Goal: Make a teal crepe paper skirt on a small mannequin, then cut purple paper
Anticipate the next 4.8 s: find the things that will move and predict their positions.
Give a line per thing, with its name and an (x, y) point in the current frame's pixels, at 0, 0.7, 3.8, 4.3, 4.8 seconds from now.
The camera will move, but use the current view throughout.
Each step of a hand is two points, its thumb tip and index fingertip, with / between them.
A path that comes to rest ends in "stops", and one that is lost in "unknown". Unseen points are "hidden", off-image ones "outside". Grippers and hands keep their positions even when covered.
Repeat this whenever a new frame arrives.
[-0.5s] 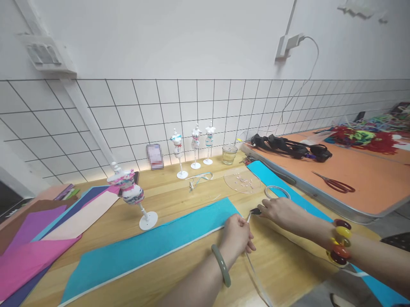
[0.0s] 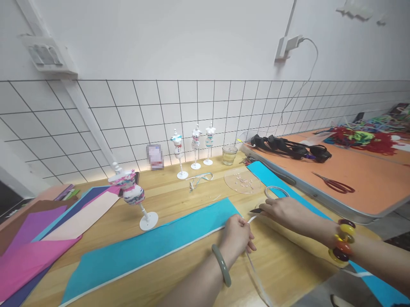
yellow and black thread snips: (258, 211) (251, 221) (264, 231) stops
white tape backing strip: (254, 271) (238, 256) hidden hidden (306, 302)
left hand: (250, 226)/(248, 225) (222, 185)/(221, 191) outside unknown
right hand: (265, 210)/(266, 212) (259, 229)/(249, 222) unknown

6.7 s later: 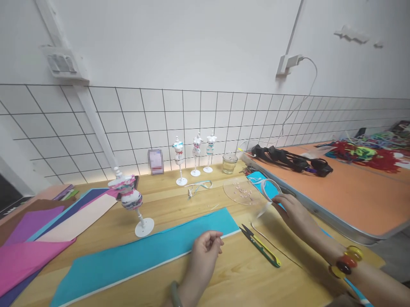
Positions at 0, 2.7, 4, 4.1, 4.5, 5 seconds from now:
yellow and black thread snips: (261, 246) (251, 230) (228, 234) stops
roll of white double-sided tape: (272, 191) (212, 209) stops
long white tape offcut: (266, 239) (250, 277) (247, 282) stops
left hand: (223, 238)/(224, 237) (225, 239)/(221, 232) (229, 247)/(225, 230) stops
right hand: (272, 207)/(271, 204) (257, 233)/(252, 231) (226, 230)/(243, 239) (226, 231)/(242, 239) (227, 232)/(243, 239) (232, 234)/(238, 248)

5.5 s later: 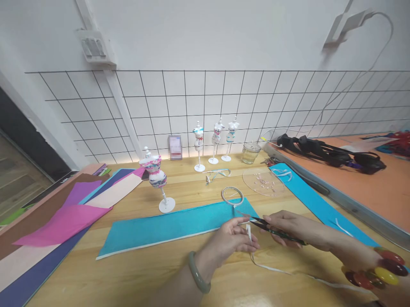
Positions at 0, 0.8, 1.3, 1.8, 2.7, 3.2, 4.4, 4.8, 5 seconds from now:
yellow and black thread snips: (274, 229) (309, 223) stops
long white tape offcut: (264, 266) (262, 266) (265, 266) (297, 259) (304, 267) (305, 266) (297, 261) (293, 258) (294, 257)
left hand: (255, 239)/(251, 220) (257, 244)/(249, 218) (256, 244)/(251, 220) (242, 218)/(246, 222) (231, 210)/(243, 220) (233, 210)/(243, 219) (239, 215)/(243, 220) stops
right hand: (264, 217)/(273, 242) (276, 226)/(272, 229) (259, 228)/(262, 239) (292, 204)/(292, 207) (290, 204)/(291, 208) (288, 201)/(290, 204) (293, 208)/(285, 198) (293, 205)/(287, 195) (293, 204)/(286, 195)

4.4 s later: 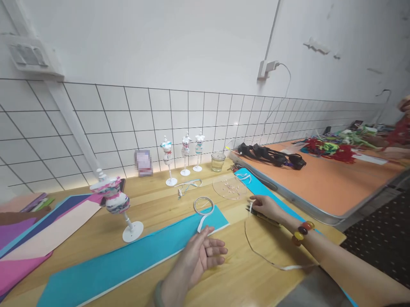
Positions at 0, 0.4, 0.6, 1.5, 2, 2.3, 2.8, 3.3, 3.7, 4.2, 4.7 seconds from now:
long white tape offcut: (263, 258) (260, 255) (260, 255) (263, 252) (263, 252) (265, 254) (266, 254) (256, 239) (249, 228) stops
left hand: (209, 226)/(214, 230) (210, 227)/(214, 229) (210, 227)/(214, 229) (212, 230)/(215, 230) (215, 231)/(215, 230) (216, 232)/(215, 230) (196, 221)/(212, 231) (190, 222)/(213, 233) (189, 223)/(211, 234) (192, 222)/(211, 230) (197, 221)/(202, 224)
right hand: (255, 208)/(249, 200) (255, 205)/(249, 197) (254, 204)/(248, 197) (242, 205)/(238, 205) (241, 210)/(242, 212) (241, 209)/(240, 204) (244, 206)/(248, 218) (194, 216)/(196, 227) (201, 211)/(206, 226) (217, 210)/(218, 219) (216, 215)/(216, 215)

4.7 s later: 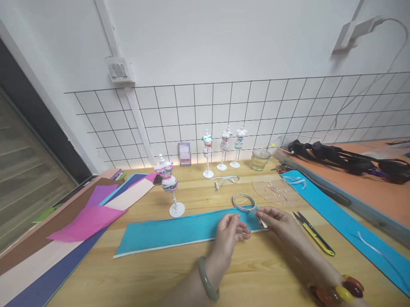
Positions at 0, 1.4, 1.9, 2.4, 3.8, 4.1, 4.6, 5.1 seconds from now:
roll of white double-sided tape: (244, 203) (249, 195) (256, 199) (229, 188) (222, 206) (226, 206) stops
small mannequin with pink and navy bodice: (170, 183) (170, 183) (170, 183) hidden (197, 193) stops
left hand: (237, 213)/(241, 218) (229, 212)/(230, 208) (233, 212)/(246, 222) unknown
right hand: (258, 213)/(256, 213) (252, 205)/(252, 208) (259, 215)/(260, 216) (230, 200)/(231, 201) (226, 213)/(228, 216) stops

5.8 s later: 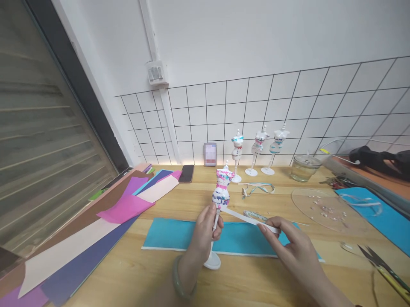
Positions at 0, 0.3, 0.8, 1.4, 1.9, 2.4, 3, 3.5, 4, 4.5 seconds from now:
roll of white double-sided tape: (259, 219) (257, 219) (258, 220) (258, 221) (257, 221) (258, 221) (257, 223) (261, 231) (261, 232) (251, 235)
small mannequin with pink and navy bodice: (221, 196) (222, 196) (223, 196) (223, 197) (223, 199) (226, 200) (230, 205) (242, 215) (248, 221) (236, 212)
left hand: (214, 205)/(220, 216) (215, 205)/(220, 217) (219, 206)/(221, 218) (221, 206)/(222, 216) (220, 207)/(219, 220) (221, 207)/(221, 226) (224, 211)/(233, 226) (234, 222)/(245, 237) (240, 229)/(252, 244) (230, 222)/(244, 236)
right hand: (264, 229)/(268, 236) (263, 228)/(267, 235) (261, 228)/(266, 236) (260, 228)/(266, 236) (259, 229)/(265, 238) (259, 226)/(265, 237) (257, 224)/(262, 236) (254, 226)/(258, 237) (251, 226)/(253, 237) (252, 229)/(243, 221)

